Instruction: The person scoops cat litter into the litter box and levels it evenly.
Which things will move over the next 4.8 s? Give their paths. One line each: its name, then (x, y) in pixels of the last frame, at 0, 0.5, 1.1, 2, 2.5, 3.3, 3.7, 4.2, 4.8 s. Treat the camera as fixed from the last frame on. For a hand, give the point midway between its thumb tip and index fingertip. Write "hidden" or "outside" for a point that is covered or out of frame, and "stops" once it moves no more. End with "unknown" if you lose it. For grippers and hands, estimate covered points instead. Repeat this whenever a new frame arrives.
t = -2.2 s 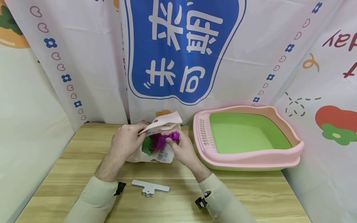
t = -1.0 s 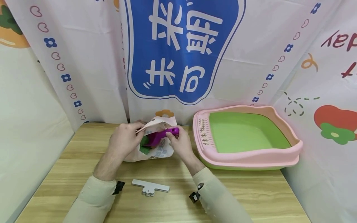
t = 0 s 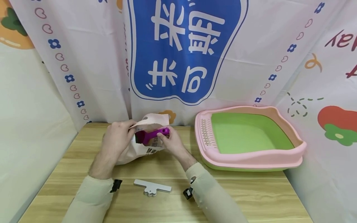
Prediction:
purple plastic scoop: (150, 136) (157, 135) (162, 135) (168, 133) (174, 131) (188, 127) (196, 124) (209, 119) (224, 115)
white cat litter bag: (141, 141) (147, 140) stops
left hand: (132, 126) (139, 126) (139, 127) (136, 125) stops
right hand: (154, 132) (161, 130) (172, 128) (184, 126) (193, 123) (207, 120) (216, 118) (229, 115) (241, 112)

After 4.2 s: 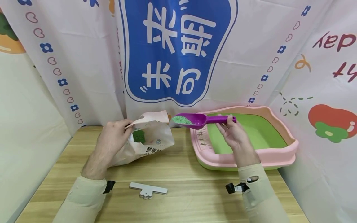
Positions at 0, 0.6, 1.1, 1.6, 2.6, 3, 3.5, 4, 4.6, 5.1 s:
purple plastic scoop: (204, 120) (218, 116) (227, 117) (234, 119) (239, 125) (239, 126) (241, 125) (246, 125) (253, 124) (254, 121)
right hand: (222, 115) (235, 113) (243, 115) (251, 117) (252, 120) (252, 120) (254, 119) (257, 119) (262, 117) (264, 114)

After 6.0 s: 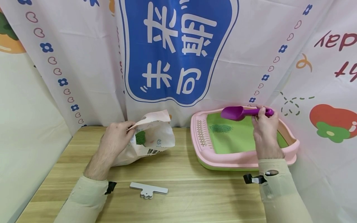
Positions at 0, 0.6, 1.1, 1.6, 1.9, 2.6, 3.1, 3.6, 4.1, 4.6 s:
purple plastic scoop: (245, 112) (231, 111) (219, 114) (207, 118) (202, 121) (190, 127) (182, 132) (175, 136) (172, 140) (171, 139)
left hand: (131, 127) (132, 127) (132, 127) (132, 127) (132, 127) (133, 128) (136, 131) (139, 132) (140, 136) (139, 136)
right hand: (257, 107) (244, 105) (233, 107) (222, 110) (217, 111) (203, 116) (190, 122) (180, 128) (176, 131) (173, 132)

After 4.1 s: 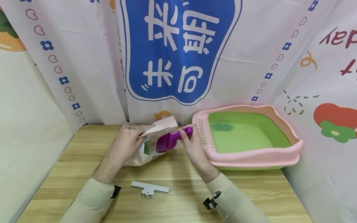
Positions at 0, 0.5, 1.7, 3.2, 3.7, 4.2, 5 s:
purple plastic scoop: (173, 139) (172, 138) (159, 142) (158, 145) (162, 138) (168, 135) (172, 133)
left hand: (141, 135) (140, 135) (141, 131) (141, 130) (139, 129) (138, 129) (136, 129)
right hand: (178, 130) (175, 132) (161, 138) (164, 136) (174, 130) (181, 126) (188, 124)

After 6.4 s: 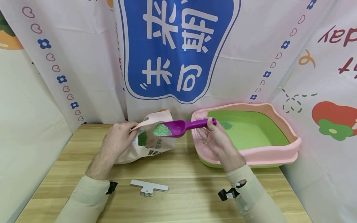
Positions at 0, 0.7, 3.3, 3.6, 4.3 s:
purple plastic scoop: (185, 126) (197, 122) hidden (241, 122) (244, 123)
right hand: (202, 118) (215, 114) unknown

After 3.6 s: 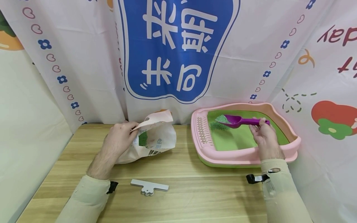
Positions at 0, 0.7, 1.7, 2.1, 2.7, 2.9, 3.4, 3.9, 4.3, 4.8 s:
purple plastic scoop: (241, 121) (243, 123) (249, 123) (253, 123) (255, 121) (252, 120) (244, 119) (235, 117) (227, 116) (214, 118)
right hand: (256, 117) (257, 118) (262, 116) (264, 117) (265, 115) (263, 114) (256, 113) (250, 111) (243, 111) (231, 112)

